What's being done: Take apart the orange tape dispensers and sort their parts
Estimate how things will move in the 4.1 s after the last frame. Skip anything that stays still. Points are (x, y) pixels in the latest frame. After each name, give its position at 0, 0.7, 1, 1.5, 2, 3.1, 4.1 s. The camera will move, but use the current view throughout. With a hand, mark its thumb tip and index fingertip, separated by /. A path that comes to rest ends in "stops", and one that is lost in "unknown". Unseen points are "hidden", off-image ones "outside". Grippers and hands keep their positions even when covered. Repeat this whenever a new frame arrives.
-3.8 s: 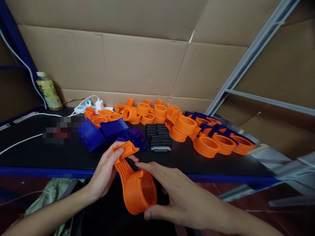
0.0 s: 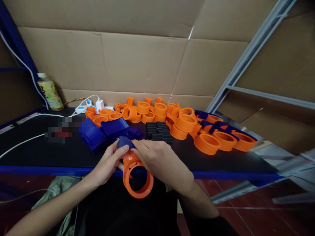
orange tape dispenser body: (135, 174) (134, 179) (134, 181) (135, 184) (135, 185) (136, 175) (128, 177)
blue plastic side plate: hidden hidden hidden hidden hidden (142, 140) (114, 125)
small blue end cap: (125, 143) (125, 144) (125, 145) (125, 147) (125, 148) (117, 147) (123, 144)
left hand: (129, 146)/(131, 144) (128, 147)/(132, 147) (127, 147)/(131, 149) (126, 150)/(131, 152) (126, 152)/(133, 148) (120, 149)/(129, 137) (121, 143)/(132, 139)
right hand: (141, 151)/(135, 149) (140, 154)/(134, 149) (139, 154)/(134, 149) (139, 157)/(135, 151) (140, 158)/(135, 151) (143, 137)/(131, 130) (122, 121)/(114, 118)

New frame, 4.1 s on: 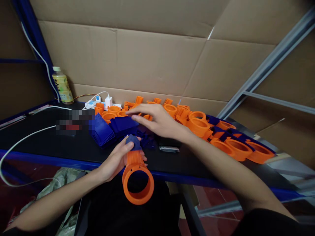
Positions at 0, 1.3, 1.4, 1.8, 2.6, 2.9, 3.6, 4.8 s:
orange tape dispenser body: (137, 177) (135, 197) (132, 191) (132, 185) (132, 183) (132, 183) (130, 185) (231, 102)
small blue end cap: (133, 143) (148, 125) (142, 124) hidden hidden hidden hidden hidden
serrated metal blade: hidden (131, 146) (127, 141) (133, 143) (172, 145) (168, 149) hidden hidden
black plastic roller: hidden hidden hidden (133, 148) (137, 149) (137, 150) (169, 140) hidden
left hand: (132, 142)/(141, 139) (133, 144)/(133, 151) (133, 143)/(133, 149) (137, 146)/(137, 146) (142, 148)/(141, 146) (143, 149)/(142, 147) (142, 147)/(141, 147) (137, 146)/(137, 134)
right hand: (134, 120)/(127, 116) (152, 125)/(151, 124) (144, 125)/(144, 124) (143, 130)/(137, 128) (178, 143)/(178, 145) (175, 147)/(172, 148) (174, 146)/(170, 137) (223, 116)/(233, 93)

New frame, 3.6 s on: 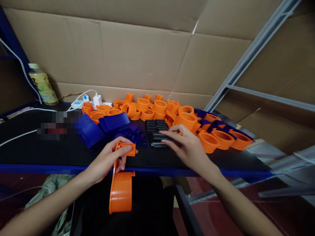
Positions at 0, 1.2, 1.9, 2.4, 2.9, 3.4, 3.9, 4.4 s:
orange tape dispenser body: (121, 185) (215, 95) hidden hidden hidden hidden hidden hidden
orange tape dispenser body: hidden hidden hidden hidden (222, 90) (132, 158) (133, 173) (133, 186)
blue plastic side plate: hidden hidden hidden hidden (226, 78) (132, 141) (137, 145) (143, 149)
small blue end cap: hidden hidden hidden hidden (209, 77) (115, 139) (119, 141) (117, 153)
left hand: (132, 145)/(132, 145) (127, 145)/(127, 132) (130, 147)/(135, 145) (131, 149)/(134, 146) (131, 149)/(137, 143) (116, 140)/(122, 130) (123, 144)/(126, 140) (122, 151)/(130, 144)
right hand: (164, 141)/(160, 133) (208, 109)/(216, 86) (205, 109)/(207, 108) unknown

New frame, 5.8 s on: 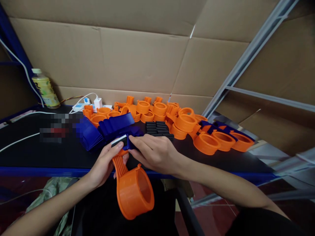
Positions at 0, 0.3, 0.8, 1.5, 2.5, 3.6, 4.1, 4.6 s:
orange tape dispenser body: (133, 187) (123, 195) (120, 200) (123, 200) (129, 200) (195, 111) hidden hidden
small blue end cap: (128, 142) (158, 122) hidden hidden hidden hidden hidden hidden
serrated metal blade: (119, 139) (108, 139) (125, 148) (160, 146) hidden hidden hidden hidden
black plastic roller: (121, 143) (115, 142) (125, 153) (129, 155) (160, 127) hidden hidden hidden
left hand: (124, 143)/(126, 150) (112, 142)/(119, 146) (129, 153)/(126, 157) (131, 153)/(126, 159) (134, 154)/(128, 161) (123, 144)/(131, 135) (126, 150)/(136, 151) (128, 152)/(138, 155)
right hand: (131, 153)/(129, 140) (159, 127)/(155, 124) (142, 147)/(133, 144) (170, 144)/(167, 144) (156, 129)/(156, 127) (200, 125)/(200, 103) (205, 109)/(206, 107) unknown

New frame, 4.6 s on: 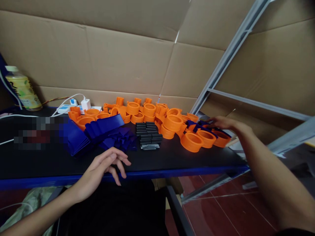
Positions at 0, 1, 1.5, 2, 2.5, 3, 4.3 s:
orange tape dispenser body: hidden (132, 181) (131, 188) (116, 200) (123, 189) (116, 202) (113, 197)
blue plastic side plate: hidden hidden (136, 128) (104, 125) (107, 124) stops
small blue end cap: hidden (107, 148) (105, 160) (118, 157) (116, 149) (130, 140) hidden
serrated metal blade: hidden hidden hidden hidden (106, 145) (103, 148) (150, 144)
left hand: (116, 154)/(126, 157) (107, 153)/(118, 152) (106, 162)/(119, 143) (108, 158)/(118, 150) (111, 150)/(113, 157) (101, 149)/(107, 155) (120, 153)/(115, 160)

